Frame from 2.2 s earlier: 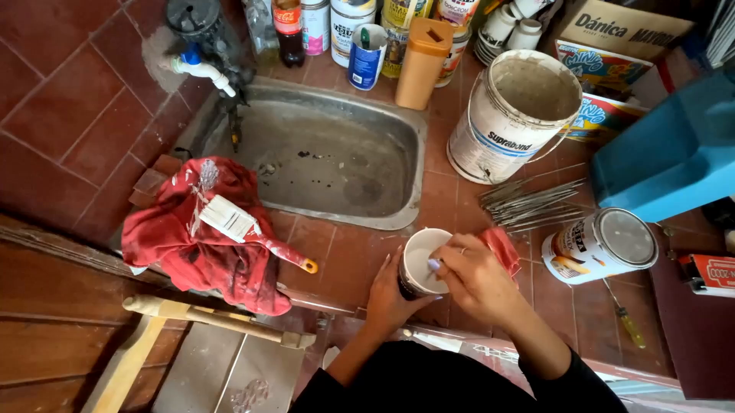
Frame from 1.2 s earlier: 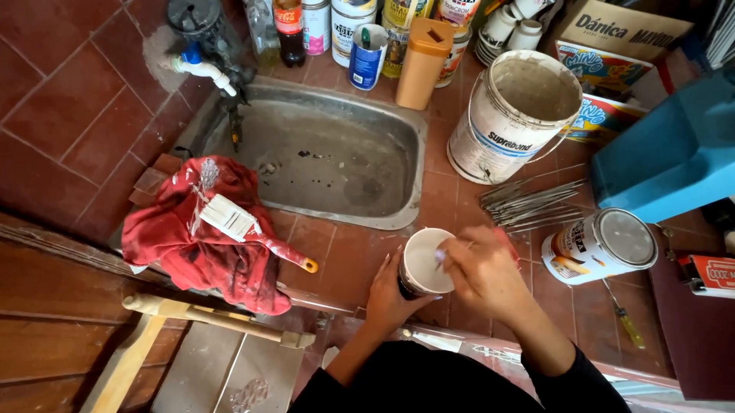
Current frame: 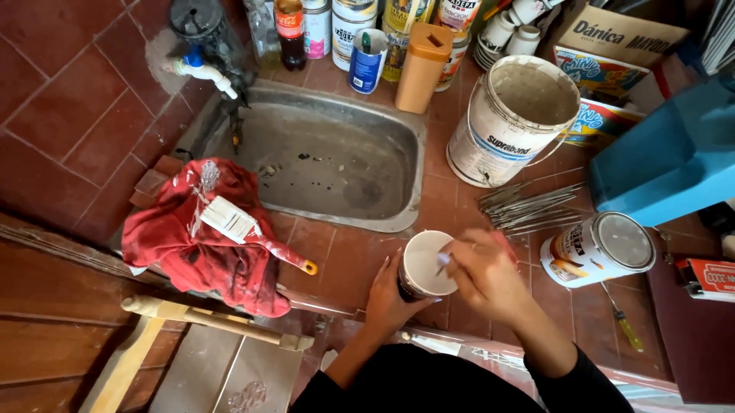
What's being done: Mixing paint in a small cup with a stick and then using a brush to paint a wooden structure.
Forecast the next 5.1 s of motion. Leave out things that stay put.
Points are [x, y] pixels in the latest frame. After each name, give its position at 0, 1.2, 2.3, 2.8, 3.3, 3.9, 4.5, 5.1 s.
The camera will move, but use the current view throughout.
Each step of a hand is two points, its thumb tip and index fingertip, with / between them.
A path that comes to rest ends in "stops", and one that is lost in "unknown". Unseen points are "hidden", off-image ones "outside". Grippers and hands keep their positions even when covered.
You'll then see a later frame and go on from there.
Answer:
right hand: [445, 259]/[445, 265] [436, 259]/[437, 273] [448, 255]/[447, 261] [441, 256]/[440, 263] [439, 265]/[434, 275] stops

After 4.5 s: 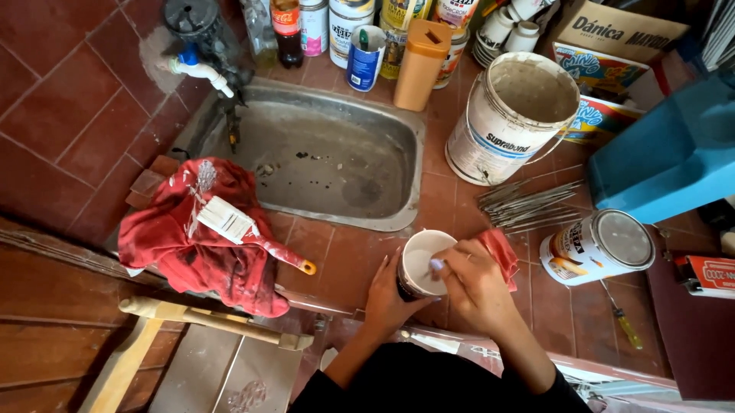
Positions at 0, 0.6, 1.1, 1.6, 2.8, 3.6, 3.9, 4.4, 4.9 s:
thin metal stirring stick: [431, 271] [431, 272] [440, 267] [438, 259] [448, 267] [444, 261] [481, 251] [449, 273] [453, 245]
right hand: [438, 264]/[434, 273] [436, 264]/[432, 273] [445, 263]/[441, 263] [450, 256]/[445, 260] [460, 254]/[451, 268] [449, 252]/[447, 259] [506, 245]/[490, 253] [462, 261]/[456, 268] [462, 234]/[468, 251]

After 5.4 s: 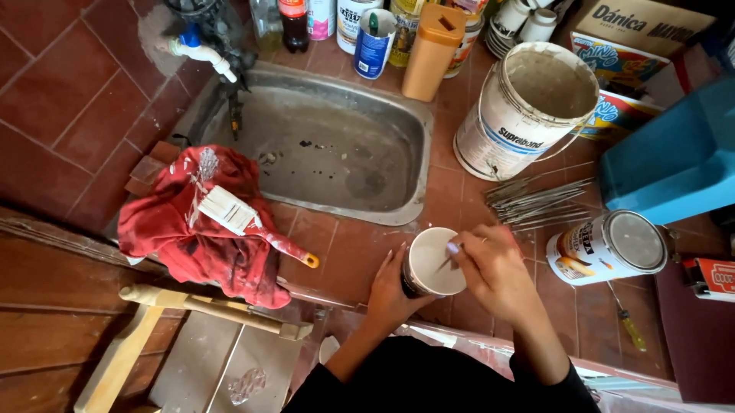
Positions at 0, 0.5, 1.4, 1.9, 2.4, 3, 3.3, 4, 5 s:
thin metal stirring stick: [446, 263] [440, 265] [451, 265] [437, 258] [443, 253] [441, 253] [442, 254] [455, 267] [455, 249]
right hand: [456, 250]/[455, 256] [452, 261]/[448, 266] [459, 252]/[457, 261] [448, 250]/[444, 259] [453, 247]/[452, 257] [452, 246]/[450, 255] [452, 249]/[450, 260] [472, 252]/[463, 264] [467, 232]/[459, 251]

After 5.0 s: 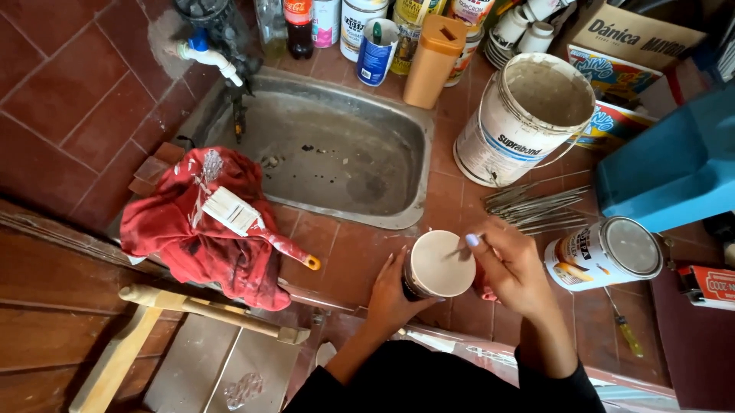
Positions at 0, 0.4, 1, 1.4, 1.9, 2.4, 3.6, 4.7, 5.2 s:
thin metal stirring stick: [457, 251] [452, 264] [451, 273] [456, 259] [448, 273] [453, 262] [454, 271] [456, 268] [460, 263]
right hand: [470, 235]/[461, 253] [460, 248]/[460, 261] [460, 261]/[458, 274] [465, 251]/[460, 256] [456, 261]/[455, 269] [468, 256]/[458, 266] [465, 259]/[459, 270] [466, 258]/[461, 271] [476, 255]/[465, 265]

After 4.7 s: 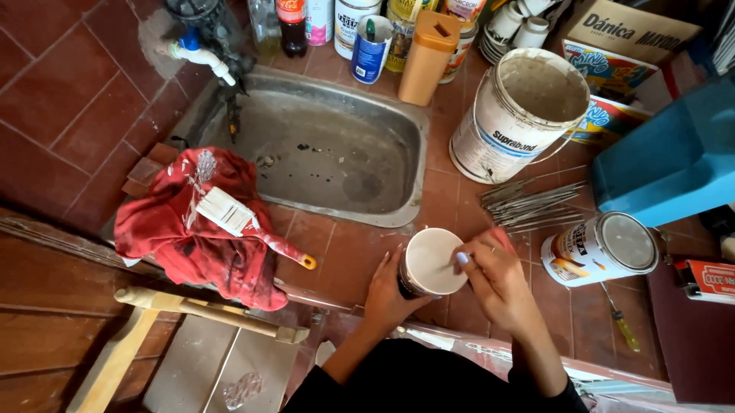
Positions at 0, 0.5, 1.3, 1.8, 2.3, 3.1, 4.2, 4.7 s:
thin metal stirring stick: [451, 265] [455, 260] [446, 268] [441, 259] [484, 259] [452, 261] [437, 253] [436, 258]
right hand: [461, 254]/[456, 268] [471, 251]/[460, 262] [455, 256]/[452, 271] [451, 253]/[446, 263] [511, 251]/[498, 260] [457, 246]/[455, 262] [441, 247]/[437, 258] [441, 250]/[440, 261]

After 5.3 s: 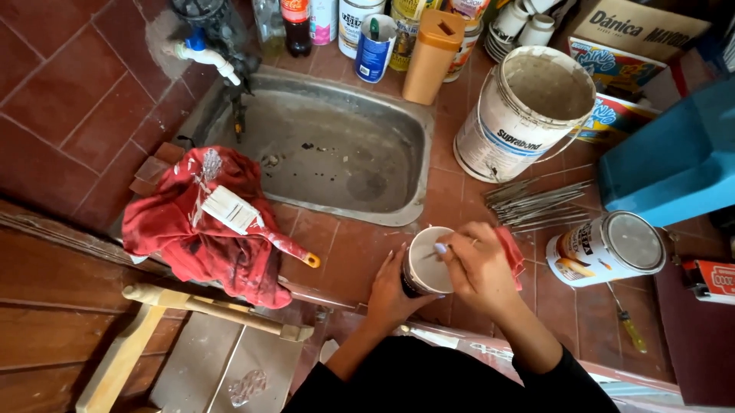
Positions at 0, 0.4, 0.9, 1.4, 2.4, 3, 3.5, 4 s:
thin metal stirring stick: [432, 255] [439, 266] [440, 251] [432, 264] [429, 265] [461, 255] [437, 259] [446, 261]
right hand: [440, 248]/[441, 257] [444, 253]/[448, 267] [451, 244]/[449, 250] [438, 253]/[441, 264] [436, 256]/[436, 267] [472, 247]/[472, 253] [441, 250]/[439, 260] [452, 250]/[453, 255]

